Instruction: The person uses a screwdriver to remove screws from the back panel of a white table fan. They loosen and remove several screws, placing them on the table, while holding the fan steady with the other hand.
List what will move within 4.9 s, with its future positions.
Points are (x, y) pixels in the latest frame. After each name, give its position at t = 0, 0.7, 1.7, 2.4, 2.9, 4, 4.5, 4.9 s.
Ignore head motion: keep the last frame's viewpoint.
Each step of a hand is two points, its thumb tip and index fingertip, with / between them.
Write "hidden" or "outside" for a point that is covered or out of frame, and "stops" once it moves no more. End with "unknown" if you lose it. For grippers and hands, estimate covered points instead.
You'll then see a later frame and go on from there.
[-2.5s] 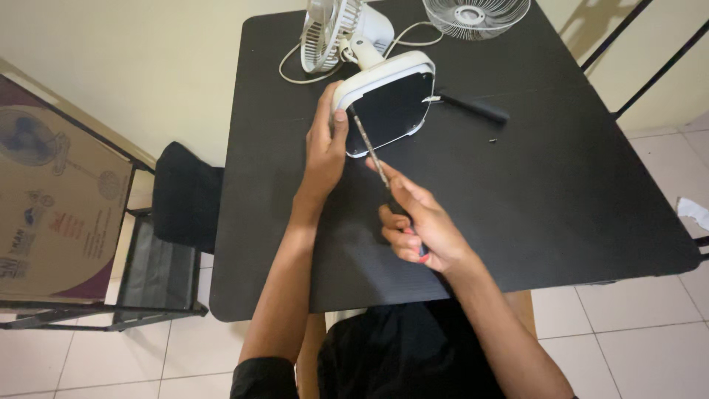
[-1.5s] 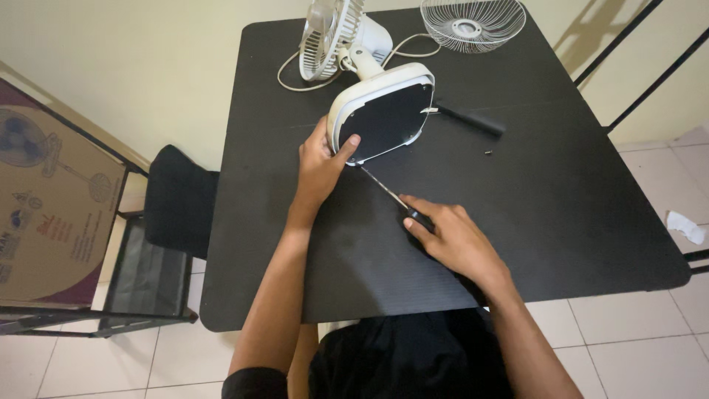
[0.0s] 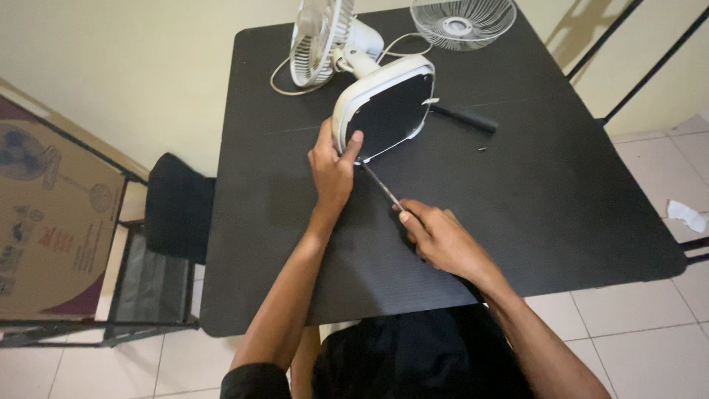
screwdriver with red and black handle: (403, 211) (410, 212) (455, 184) (447, 179) (462, 182) stops
right hand: (401, 214)/(394, 210) (412, 219)/(403, 212) (454, 193)/(454, 174) (448, 191)/(450, 171) (466, 173)/(447, 172) (454, 179)/(444, 186) (463, 168)/(442, 175) (464, 168)/(444, 173)

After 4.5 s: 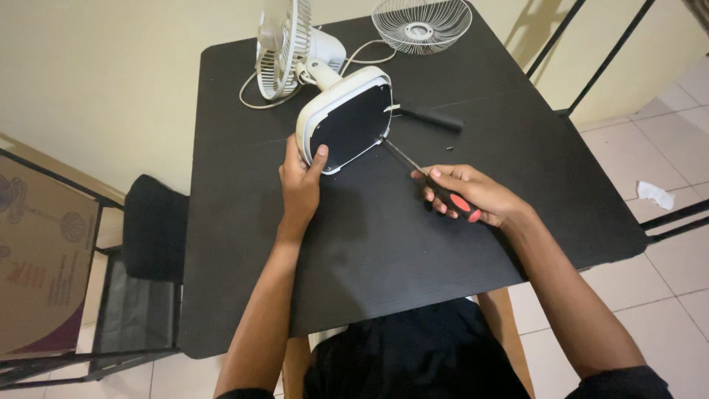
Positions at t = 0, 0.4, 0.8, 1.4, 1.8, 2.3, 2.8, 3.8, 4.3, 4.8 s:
screwdriver with red and black handle: (430, 181) (429, 178) (429, 178) (442, 183) (436, 181) (429, 198) (420, 175) (372, 204) (364, 206) (359, 205)
white table fan: (329, 84) (330, 81) (329, 78) (328, 79) (330, 79) (328, 76) (328, 70) (323, 83) (326, 74) (327, 74)
left hand: (324, 144)/(315, 131) (325, 144)/(317, 132) (326, 141)/(314, 126) (325, 142)/(312, 127) (326, 140)/(314, 127) (327, 143)/(318, 131) (312, 125)/(287, 92) (301, 124)/(307, 100) (301, 123)/(307, 98) (296, 121)/(305, 97)
right hand: (430, 169)/(413, 176) (432, 168)/(415, 174) (432, 170)/(413, 175) (450, 166)/(425, 178) (447, 163)/(431, 189) (439, 176)/(422, 201) (430, 168)/(405, 175) (385, 213)/(361, 193) (368, 215)/(352, 190) (363, 216)/(348, 185)

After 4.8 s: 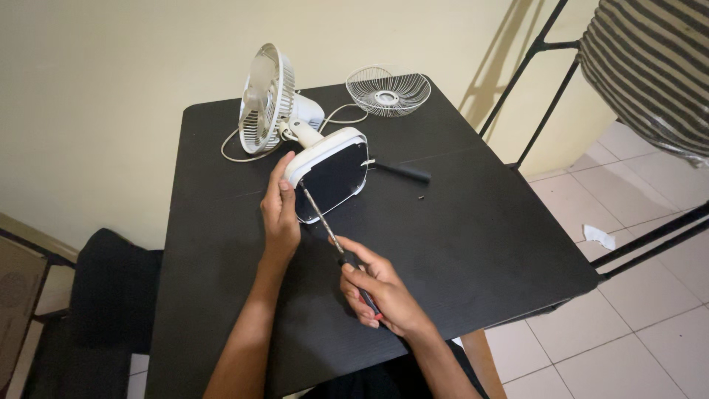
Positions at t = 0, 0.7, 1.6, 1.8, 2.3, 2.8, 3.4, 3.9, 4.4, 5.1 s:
screwdriver with red and black handle: (341, 255) (341, 251) (357, 235) stops
left hand: (282, 180)/(290, 157) (289, 178)/(290, 156) (298, 176)/(295, 153) (298, 174)/(292, 153) (296, 174)/(294, 152) stops
right hand: (346, 266)/(331, 237) (345, 262)/(329, 234) (372, 232)/(342, 224) (367, 230)/(341, 221) (369, 226)/(342, 219) (379, 232)/(342, 219) (373, 232)/(344, 218) (365, 236)/(341, 218) (371, 228)/(344, 227) (374, 224)/(337, 226)

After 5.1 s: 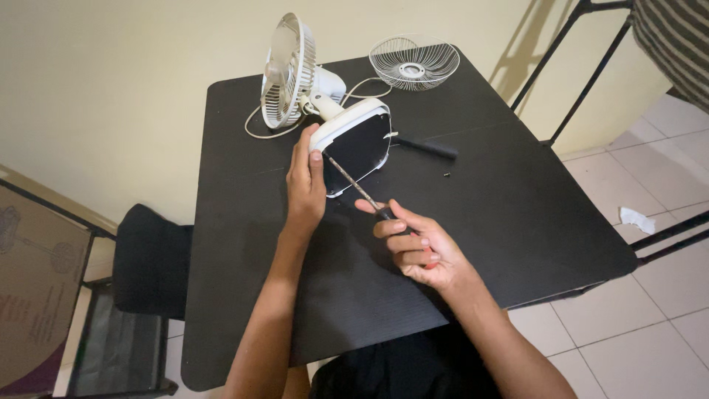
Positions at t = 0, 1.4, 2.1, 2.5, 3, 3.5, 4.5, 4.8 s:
right hand: (398, 200)/(360, 203) (407, 217)/(366, 210) (403, 208)/(369, 201) (400, 210)/(370, 201) (391, 220)/(372, 200) (412, 205)/(371, 203) (401, 209)/(368, 203) (396, 211)/(367, 203)

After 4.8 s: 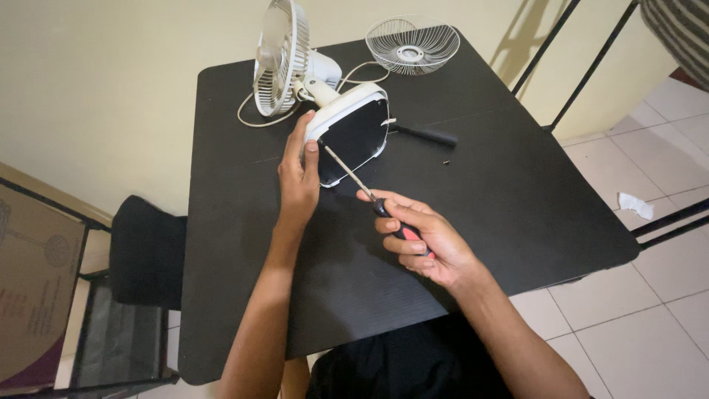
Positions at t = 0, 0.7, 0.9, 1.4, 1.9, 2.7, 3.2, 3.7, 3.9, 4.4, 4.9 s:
right hand: (393, 202)/(363, 195) (381, 213)/(371, 192) (400, 188)/(367, 187) (405, 195)/(366, 183) (397, 203)/(369, 185) (380, 213)/(367, 182) (376, 223)/(372, 188) (403, 201)/(361, 197) (398, 206)/(365, 198) (391, 215)/(383, 182) (409, 205)/(394, 183)

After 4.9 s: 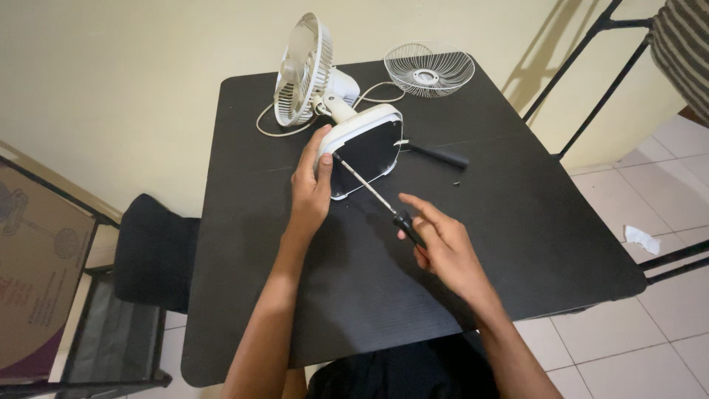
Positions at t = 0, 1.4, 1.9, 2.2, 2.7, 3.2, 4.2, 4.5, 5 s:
right hand: (418, 220)/(404, 197) (408, 229)/(416, 191) (418, 219)/(410, 198) (410, 223)/(428, 179) (414, 215)/(412, 191) (406, 227)/(428, 177) (397, 228)/(415, 179) (408, 222)/(409, 191) (403, 225)/(417, 182)

